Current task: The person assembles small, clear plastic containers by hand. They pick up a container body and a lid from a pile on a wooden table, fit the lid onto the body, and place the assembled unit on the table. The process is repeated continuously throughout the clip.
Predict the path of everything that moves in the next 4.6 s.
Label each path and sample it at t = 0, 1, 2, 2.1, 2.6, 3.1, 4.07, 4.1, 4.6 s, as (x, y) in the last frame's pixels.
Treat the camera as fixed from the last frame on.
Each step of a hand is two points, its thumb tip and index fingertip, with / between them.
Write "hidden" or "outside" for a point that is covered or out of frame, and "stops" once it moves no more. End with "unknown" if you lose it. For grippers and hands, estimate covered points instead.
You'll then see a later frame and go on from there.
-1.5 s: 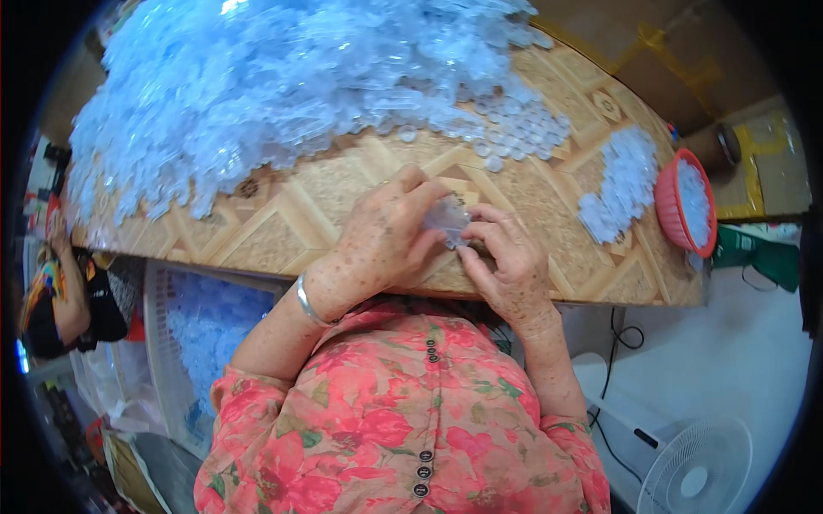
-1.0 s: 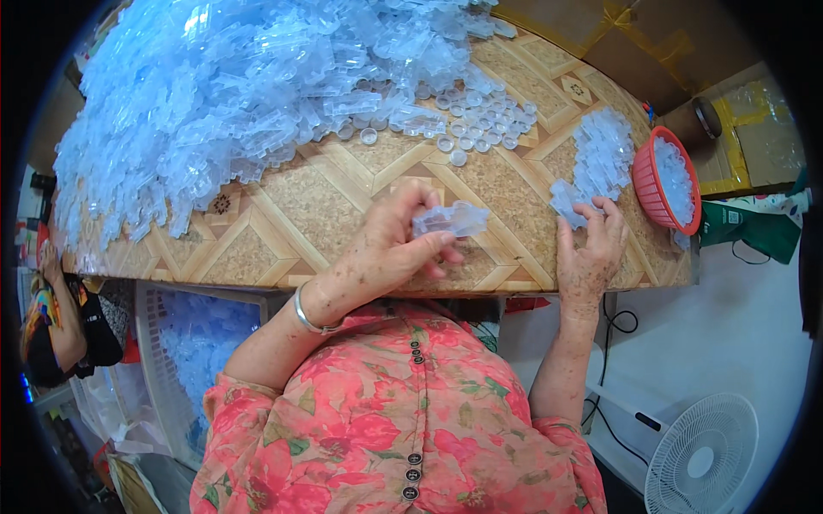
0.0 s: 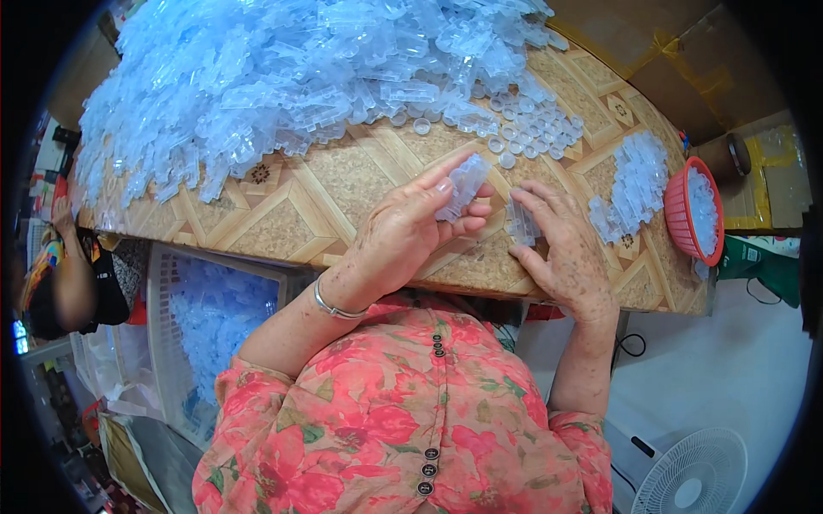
stack of clear plastic pieces: (463, 186) (506, 227) (494, 224) (490, 226) (482, 224) (476, 221) stops
small round clear cap: hidden hidden hidden hidden hidden (518, 181) (545, 229) (545, 227) hidden
left hand: (445, 176)/(469, 156) (493, 224)/(510, 191) (479, 247)/(499, 188) (472, 240)/(494, 202) (470, 234)/(479, 203) stops
right hand: (522, 249)/(522, 192) (477, 264)/(527, 195) (495, 245)/(515, 203) (496, 245)/(509, 210) (493, 238)/(501, 207) (517, 188)/(519, 169) (544, 231)/(545, 222) (543, 230)/(546, 222) (496, 227)/(491, 207)

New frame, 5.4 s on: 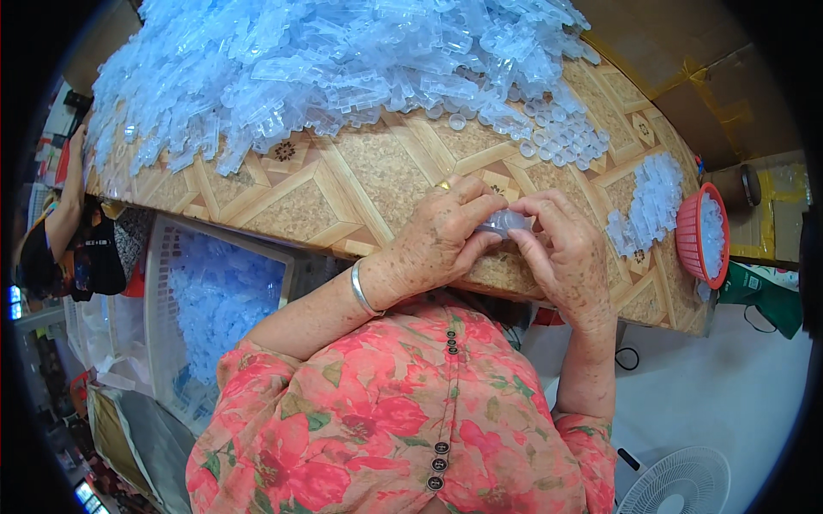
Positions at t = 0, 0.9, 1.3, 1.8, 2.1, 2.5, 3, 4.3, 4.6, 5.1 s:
stack of clear plastic pieces: (503, 224) (497, 221) (503, 219) (500, 223) (500, 223) (224, 253) hidden hidden hidden hidden
stack of clear plastic pieces: hidden hidden hidden (505, 122) (505, 122) (505, 122) (512, 120) (512, 213) stops
left hand: (492, 237)/(505, 204) (490, 229)/(495, 182) (508, 230)/(506, 207) (506, 241)/(506, 222) (502, 239)/(507, 216) (223, 260)/(209, 244) (290, 251)/(286, 193) (479, 232)/(507, 188) (470, 224)/(508, 188) (467, 224)/(502, 190)
right hand: (516, 235)/(519, 210) (521, 225)/(539, 192) (518, 216)/(509, 215) (511, 221)/(507, 223) (509, 222)/(506, 222) (530, 207)/(532, 189) (513, 136)/(522, 125) (557, 214)/(552, 184) (552, 222)/(552, 198) (608, 263)/(623, 247)

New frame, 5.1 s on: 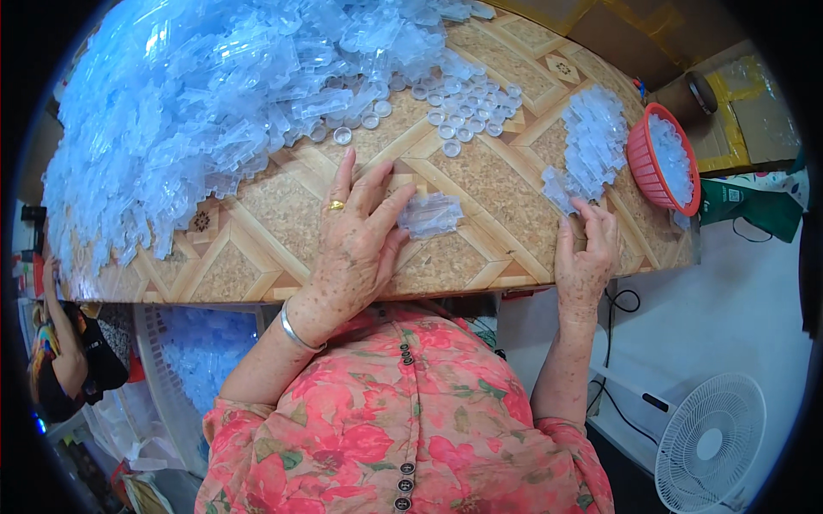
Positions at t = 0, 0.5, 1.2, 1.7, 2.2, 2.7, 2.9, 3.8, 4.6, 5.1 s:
stack of clear plastic pieces: (430, 216) (437, 220) (434, 213) (420, 205) (447, 214) (447, 238) stops
small bunch of clear plastic strips: (561, 191) (534, 201) (534, 213) (483, 224) hidden hidden hidden hidden hidden hidden
left hand: (392, 232)/(412, 187) (399, 229)/(419, 183) (418, 233)/(414, 198) (407, 222)/(403, 192) (425, 229)/(419, 208) (428, 230)/(453, 193) (434, 237)/(460, 198) (431, 235)/(459, 199) (437, 247)/(455, 202) (439, 241)/(454, 197)
right hand: (564, 223)/(575, 202) (542, 228)/(546, 214) (533, 236)/(548, 211) (487, 258)/(490, 185) (431, 254)/(480, 178) (435, 271)/(472, 192) (433, 271)/(468, 196) (424, 268)/(468, 195) (425, 262)/(466, 198) (428, 258)/(471, 198)

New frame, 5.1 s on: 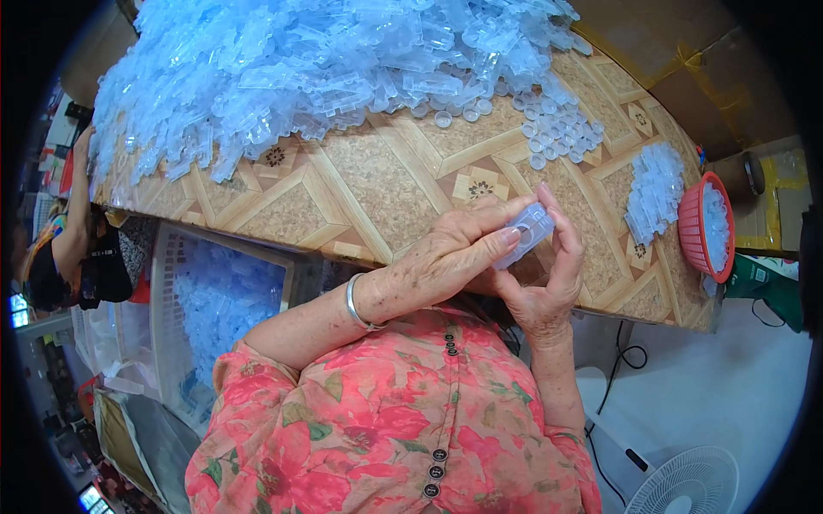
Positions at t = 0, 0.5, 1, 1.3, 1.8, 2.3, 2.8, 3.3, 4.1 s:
stack of clear plastic pieces: (522, 235) (522, 233) (516, 232) (506, 231) stops
small round clear cap: hidden hidden (442, 120) (442, 120) (442, 120) (450, 126) (558, 225) (567, 212) hidden
left hand: (513, 239)/(531, 204) (516, 228)/(535, 205) (509, 267)/(527, 195) (487, 242)/(510, 205) (489, 243)/(494, 210) (490, 247)/(494, 199) (482, 247)/(495, 204) stops

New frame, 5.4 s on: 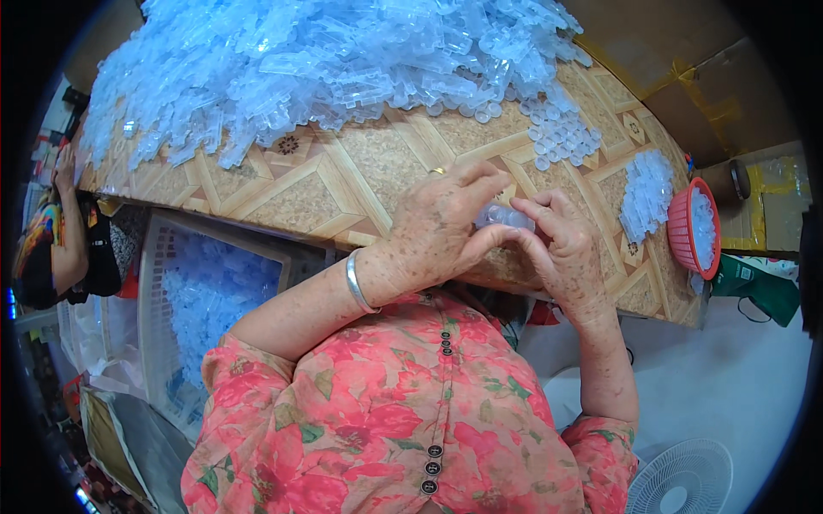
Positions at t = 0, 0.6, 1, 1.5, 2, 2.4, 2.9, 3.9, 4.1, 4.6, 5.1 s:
small bunch of clear plastic strips: hidden hidden hidden hidden hidden hidden hidden (514, 199) (523, 214) (600, 231) (607, 230)
left hand: (506, 232)/(504, 184) (516, 228)/(519, 208) (516, 237)/(515, 225) (514, 232)/(512, 222) (212, 275)/(199, 257) (411, 195)/(426, 151) (445, 94)/(447, 84) (510, 211)/(517, 193) (510, 215)/(517, 192) (451, 188)/(467, 145) (449, 189)/(453, 156)
right hand: (515, 232)/(517, 202) (521, 215)/(516, 215) (514, 212)/(507, 222) (514, 209)/(509, 218) (543, 235)/(532, 223) (506, 233)/(500, 218) (506, 239)/(503, 222) (518, 222)/(519, 205) (539, 227)/(535, 217) (606, 244)/(607, 238) (601, 245)/(612, 232)

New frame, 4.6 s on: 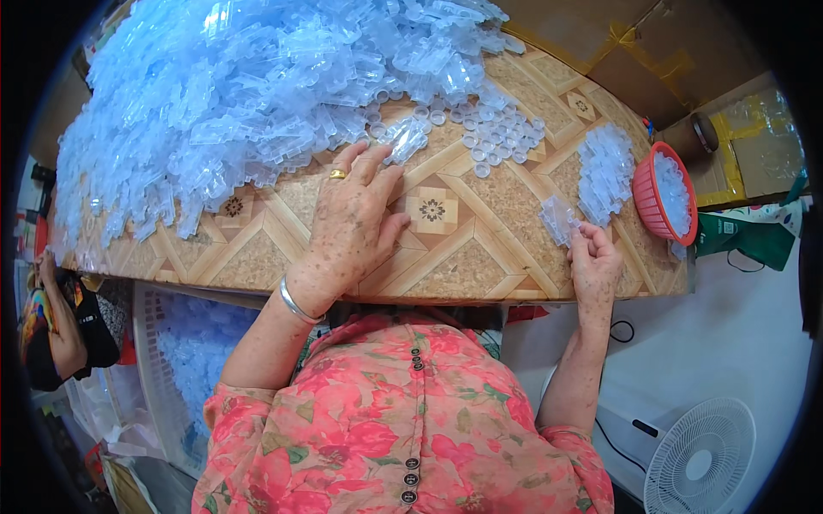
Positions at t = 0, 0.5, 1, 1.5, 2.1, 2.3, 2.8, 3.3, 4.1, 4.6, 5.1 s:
small bunch of clear plastic strips: (405, 139) (396, 146) (440, 223) (458, 225) (573, 216) (570, 213) (574, 213) (574, 213) (574, 213) (574, 213) hidden
small bunch of clear plastic strips: hidden hidden hidden hidden hidden hidden (434, 114) (449, 214) (463, 235) (529, 229) (570, 217)
left hand: (394, 215)/(399, 169) (390, 217)/(387, 184) (412, 270)/(430, 227) (414, 263)/(427, 221) (407, 210)/(415, 162) (410, 127)/(423, 85) (415, 184)/(432, 138) (417, 255)/(431, 200) (438, 249)/(450, 192) (423, 259)/(442, 210) (422, 261)/(444, 217)
right hand: (571, 232)/(571, 225) (565, 235)/(575, 218) (448, 248)/(459, 206) (460, 254)/(469, 217) (582, 242)/(592, 207) (564, 238)/(575, 203) (530, 246)/(534, 218) (481, 254)/(490, 211) (456, 261)/(485, 226) (517, 253)/(552, 229) (584, 222)/(612, 206)

